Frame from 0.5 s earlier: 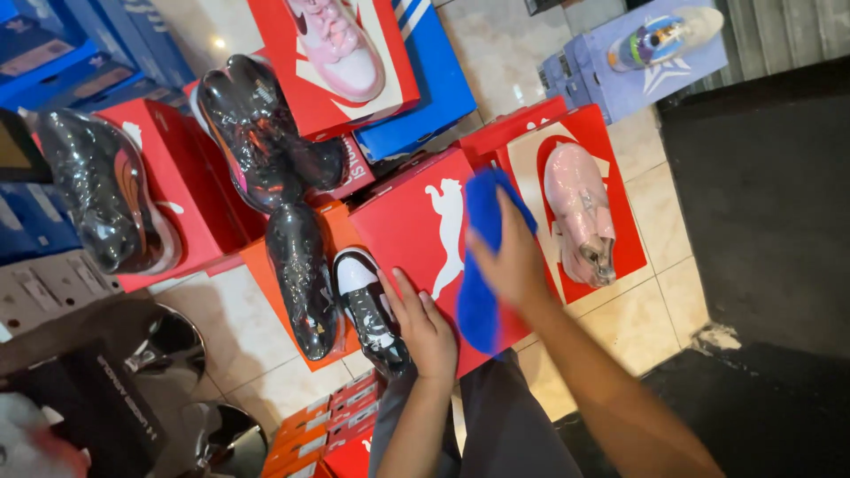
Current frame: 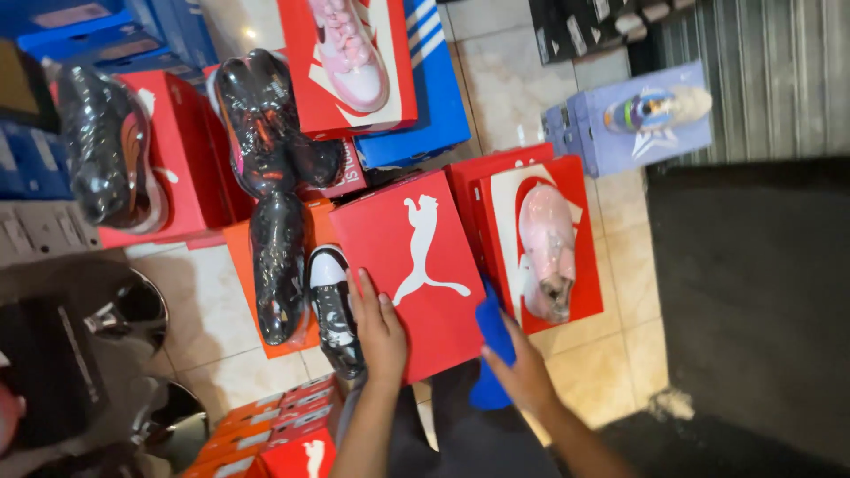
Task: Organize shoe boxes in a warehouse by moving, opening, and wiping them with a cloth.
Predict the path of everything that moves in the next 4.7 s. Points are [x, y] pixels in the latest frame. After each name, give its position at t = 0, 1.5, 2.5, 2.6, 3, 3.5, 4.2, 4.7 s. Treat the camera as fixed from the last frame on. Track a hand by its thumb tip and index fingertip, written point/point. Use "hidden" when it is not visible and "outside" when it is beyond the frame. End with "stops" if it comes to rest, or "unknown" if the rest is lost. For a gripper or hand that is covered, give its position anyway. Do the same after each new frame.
red Puma shoe box: [412, 275] [394, 264] [510, 259] [509, 258] [504, 255] [501, 258] [500, 253] [497, 263]
blue cloth: [494, 352] [380, 347] [568, 238] [595, 271] [580, 206] [557, 205] [597, 202] [585, 200]
left hand: [386, 297]/[363, 268] [356, 341]/[349, 321] [588, 268]/[581, 219] [616, 314]/[616, 272] [604, 211]/[596, 165] [580, 215]/[570, 171] [632, 234]/[616, 180] [621, 212]/[605, 170]
right hand: [481, 352]/[498, 314] [412, 313]/[437, 265] [688, 250]/[611, 229] [664, 246]/[611, 235] [638, 222]/[606, 227] [633, 242]/[613, 241] [648, 235]/[607, 218] [639, 242]/[603, 225]

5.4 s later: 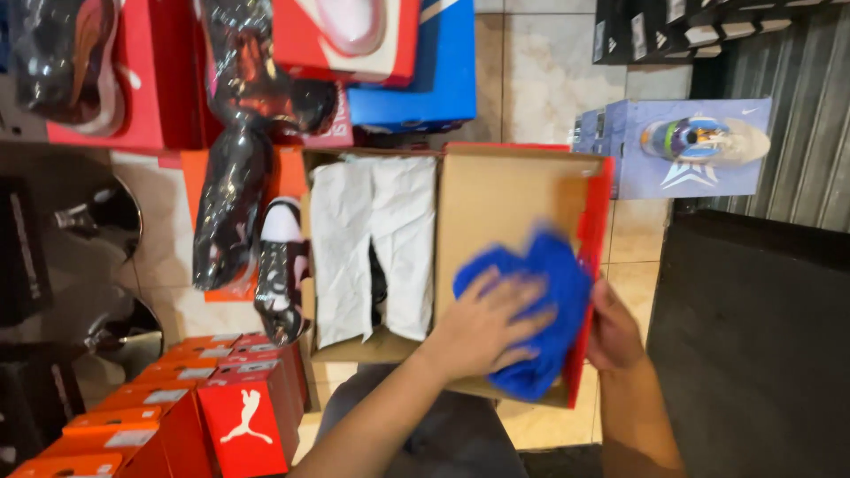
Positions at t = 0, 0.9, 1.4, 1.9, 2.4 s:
red Puma shoe box: [445, 266] [324, 283] [287, 367] outside [122, 448]
blue cloth: [534, 312] [348, 419] outside outside outside
left hand: [536, 354]/[552, 315] [304, 384]/[321, 366] outside/[261, 459] outside outside
right hand: [603, 288]/[576, 258] [338, 209]/[344, 182] [352, 283]/[342, 250] [149, 472]/[154, 427] [118, 426]/[124, 384]

